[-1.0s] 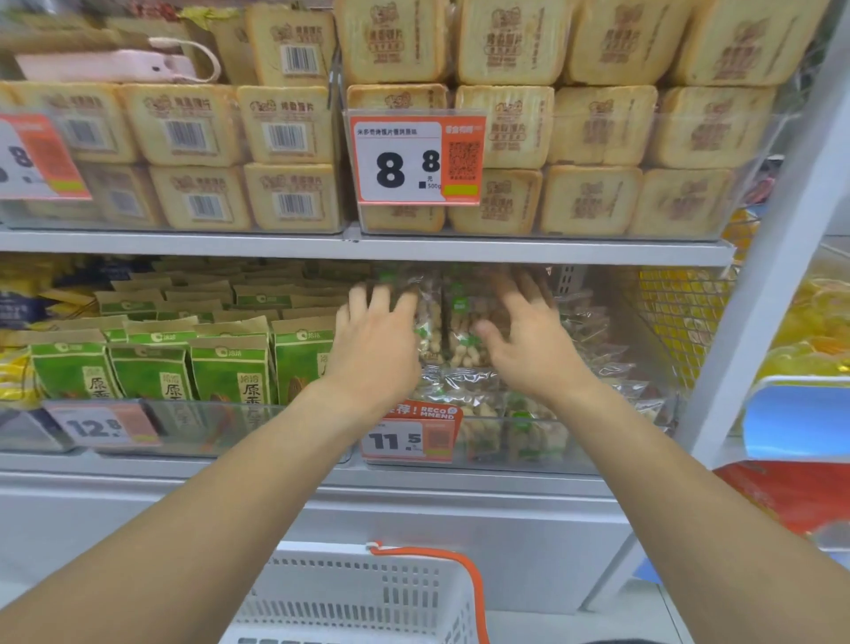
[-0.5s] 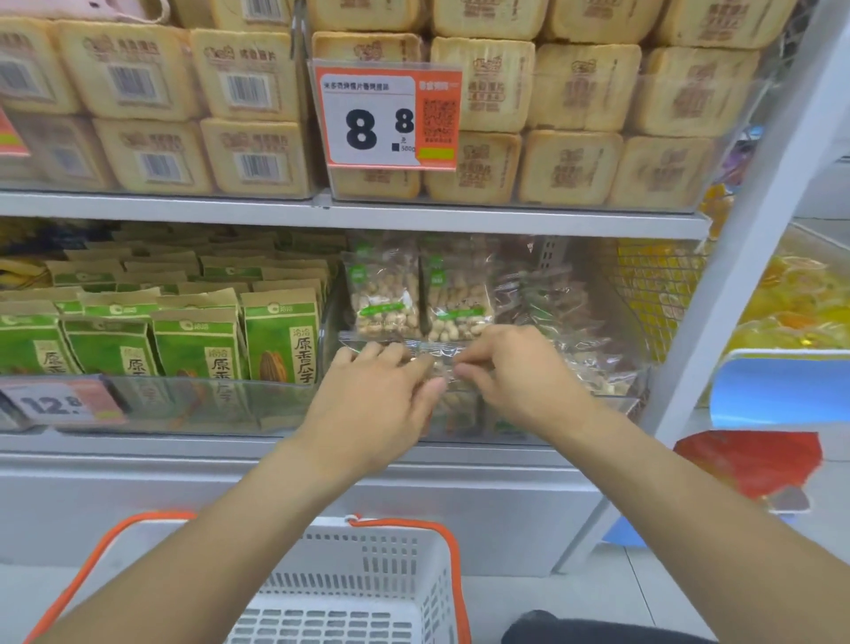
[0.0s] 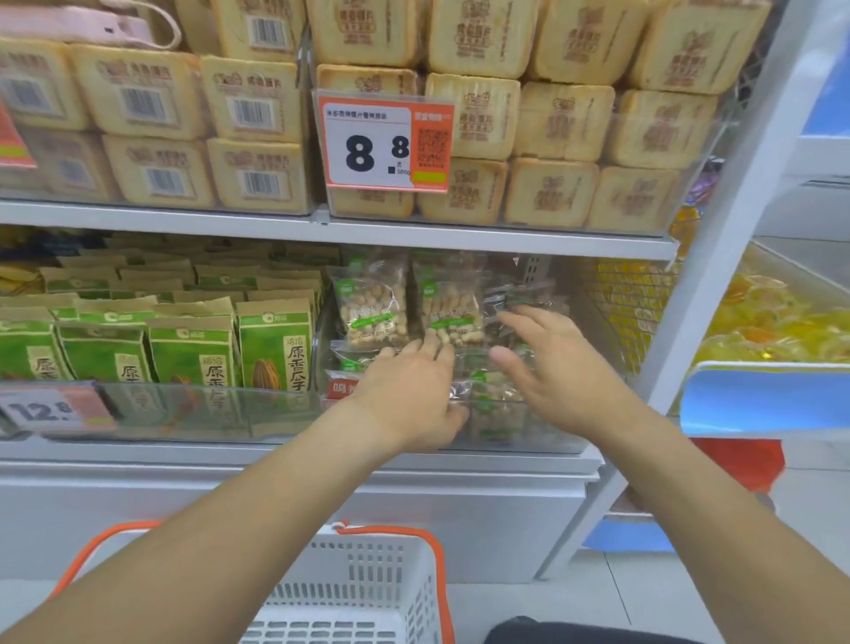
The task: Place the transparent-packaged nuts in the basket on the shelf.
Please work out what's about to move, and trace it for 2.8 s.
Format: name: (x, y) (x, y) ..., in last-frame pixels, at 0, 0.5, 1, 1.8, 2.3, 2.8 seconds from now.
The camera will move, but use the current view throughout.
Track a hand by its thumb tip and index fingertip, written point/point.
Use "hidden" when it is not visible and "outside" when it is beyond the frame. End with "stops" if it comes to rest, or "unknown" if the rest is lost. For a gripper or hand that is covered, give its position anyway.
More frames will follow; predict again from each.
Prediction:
left hand: (467, 402)/(448, 332) (480, 412)/(452, 343) (420, 325)/(393, 296) (212, 330)/(206, 305) (147, 306)/(144, 275) (170, 323)/(172, 288)
right hand: (493, 350)/(500, 315) (498, 342)/(511, 329) (456, 326)/(478, 282) (296, 343)/(287, 320) (196, 317)/(202, 284) (218, 312)/(237, 285)

